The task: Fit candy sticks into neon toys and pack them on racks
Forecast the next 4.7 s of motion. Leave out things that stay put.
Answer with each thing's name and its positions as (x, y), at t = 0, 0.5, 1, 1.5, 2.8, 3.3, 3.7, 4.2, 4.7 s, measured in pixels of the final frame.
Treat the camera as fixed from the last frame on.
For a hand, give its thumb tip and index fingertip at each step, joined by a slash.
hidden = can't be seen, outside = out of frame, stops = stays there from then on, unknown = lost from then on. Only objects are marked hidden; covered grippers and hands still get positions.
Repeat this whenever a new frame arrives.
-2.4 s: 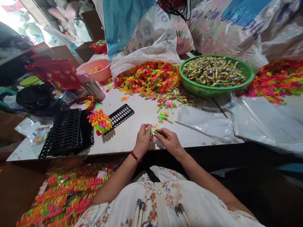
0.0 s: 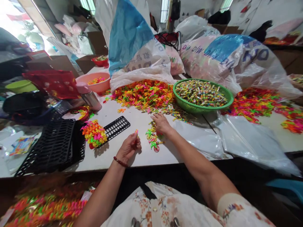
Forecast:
pink plastic toy bicycle: (137, 134) (137, 139) (141, 147) (141, 147) (148, 144) hidden hidden hidden hidden
handful of neon toys: hidden hidden hidden hidden hidden (140, 101) (139, 114) (137, 117) (137, 117)
pink plastic toy bicycle: hidden hidden hidden hidden hidden hidden hidden (129, 118) (123, 133)
striped candy stick: hidden (155, 114) (154, 140) (150, 146) (156, 147) hidden hidden hidden hidden
striped candy stick: hidden hidden hidden hidden hidden (164, 155) (162, 145) hidden hidden
left hand: (137, 134)/(137, 136) (136, 139)/(135, 137) (145, 148)/(140, 138) (138, 139)/(138, 140) (147, 136)/(146, 136) (149, 104)/(145, 101) (145, 119)/(146, 116) (133, 116)/(130, 117) (127, 133)/(124, 131)
right hand: (156, 124)/(152, 119) (152, 117)/(151, 116) (151, 140)/(152, 139) (145, 148)/(145, 146) (152, 147)/(148, 147) (162, 154)/(156, 149) (159, 144)/(154, 141) (148, 129)/(145, 129) (141, 129)/(140, 130)

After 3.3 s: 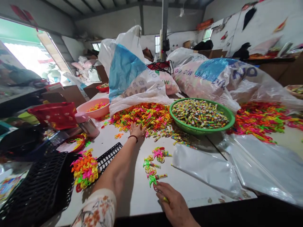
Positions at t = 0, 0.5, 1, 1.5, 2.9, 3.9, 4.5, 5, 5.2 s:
handful of neon toys: (137, 125) (135, 139) (133, 149) stops
pink plastic toy bicycle: hidden hidden (122, 149) (113, 170) (132, 190) (138, 190) (151, 178) (154, 182) (154, 182)
striped candy stick: (164, 198) (160, 183) hidden hidden (146, 186) (149, 190) (160, 181) hidden hidden
left hand: (146, 127)/(142, 125) (142, 146)/(143, 142) (127, 145)/(124, 146) (119, 169)/(116, 165) (129, 178)/(130, 181) (138, 174)/(137, 182) (144, 160)/(144, 166) unknown
right hand: (161, 196)/(153, 188) (156, 181)/(151, 177) (145, 159)/(142, 158) (138, 158)/(137, 159) (140, 187)/(139, 189) (142, 191)/(141, 193) (157, 180)/(155, 182) (166, 174)/(165, 181) (160, 177)/(159, 182)

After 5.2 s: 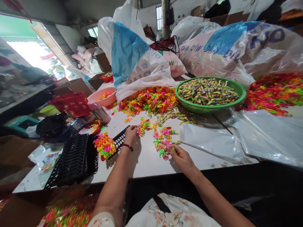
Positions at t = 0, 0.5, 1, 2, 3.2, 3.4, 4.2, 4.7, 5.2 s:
yellow and pink plastic toy: (139, 130) (142, 130) (143, 134) (157, 152) hidden hidden hidden hidden hidden
orange plastic toy: hidden hidden hidden hidden hidden hidden (140, 142) (145, 145) (131, 144)
striped candy stick: (171, 148) (164, 156) (166, 155) (164, 148) hidden hidden hidden hidden hidden
striped candy stick: hidden hidden hidden hidden hidden hidden (161, 138) (159, 147) (163, 148)
left hand: (136, 128)/(137, 127) (143, 131)/(141, 131) (143, 130)/(142, 130) (155, 143)/(154, 146) (146, 128)/(146, 128) (143, 134)/(140, 130) (146, 143)/(143, 142) (148, 146)/(144, 142) (145, 144)/(144, 142)
right hand: (168, 147)/(167, 152) (161, 159)/(160, 159) (162, 154)/(163, 153) (161, 152)/(161, 150) (168, 126)/(165, 125) (164, 121)/(162, 121) (155, 141)/(158, 142) (154, 151)/(153, 148) (160, 150)/(161, 153)

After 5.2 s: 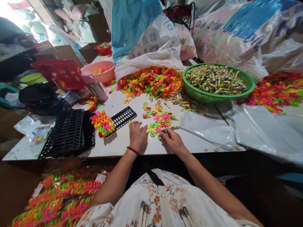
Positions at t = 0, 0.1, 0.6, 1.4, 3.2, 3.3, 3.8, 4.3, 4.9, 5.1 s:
lime plastic toy: hidden hidden (151, 131) (154, 135) (163, 132) (164, 133) hidden hidden hidden hidden
green toy with yellow wheel: hidden hidden hidden hidden hidden hidden (144, 115) (155, 134) (154, 136) (154, 137)
striped candy stick: hidden hidden hidden hidden hidden hidden (172, 129) (162, 133) stops
left hand: (146, 126)/(144, 124) (152, 128)/(148, 127) (153, 132)/(147, 129) (153, 125)/(152, 130) (156, 119)/(157, 123) (155, 117)/(155, 118) (146, 114)/(145, 114) (153, 132)/(156, 130) (154, 128)/(151, 132) (155, 128)/(152, 132)
right hand: (161, 132)/(162, 135) (161, 133)/(162, 135) (160, 134)/(159, 135) (158, 136)/(158, 138) (171, 133)/(165, 127) (175, 129)/(171, 124) (168, 130)/(169, 133) (159, 135)/(157, 136) (160, 136)/(156, 133) (159, 136)/(156, 133)

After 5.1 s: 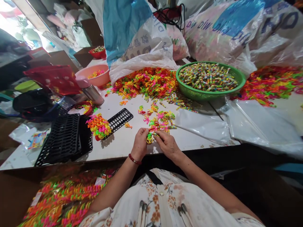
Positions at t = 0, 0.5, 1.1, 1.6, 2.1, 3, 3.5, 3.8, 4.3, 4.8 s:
green plastic toy bicycle: hidden hidden hidden hidden (144, 110) (145, 137) (146, 140) (146, 140) (150, 126) (150, 126)
striped candy stick: hidden hidden hidden hidden (168, 122) (154, 135) (151, 138) (150, 137) hidden hidden
left hand: (150, 128)/(148, 132) (151, 128)/(149, 134) (150, 117)/(148, 116) (130, 107)/(129, 105) (145, 111)/(142, 108) (144, 130)/(141, 129) (145, 130)/(144, 134) (146, 129)/(145, 134) (150, 112)/(149, 113) (149, 111)/(145, 111)
right hand: (155, 136)/(152, 133) (154, 139)/(149, 138) (167, 113)/(167, 113) (164, 105)/(162, 104) (165, 126)/(166, 123) (154, 137)/(151, 135) (152, 140)/(149, 137) (151, 142)/(147, 141) (170, 120)/(167, 117) (178, 108)/(177, 109)

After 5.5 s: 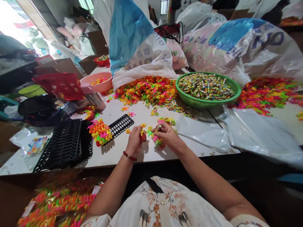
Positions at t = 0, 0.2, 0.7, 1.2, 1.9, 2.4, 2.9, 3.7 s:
yellow toy with red wheel: (143, 134) (145, 136) (151, 137) (151, 136) (148, 132) stops
striped candy stick: (159, 128) (152, 133) (155, 136) (154, 140) (149, 141) stops
left hand: (142, 125)/(142, 129) (144, 126)/(144, 132) (149, 129)/(149, 134) (151, 130)/(149, 137) (151, 117)/(151, 116) (147, 114)/(146, 111) (148, 112)/(147, 115) (136, 109)/(133, 107)
right hand: (154, 131)/(155, 127) (152, 136)/(149, 133) (153, 139)/(152, 138) (154, 141)/(151, 141) (175, 111)/(174, 112) (173, 108)/(172, 108) (162, 129)/(162, 128) (159, 153)/(158, 154)

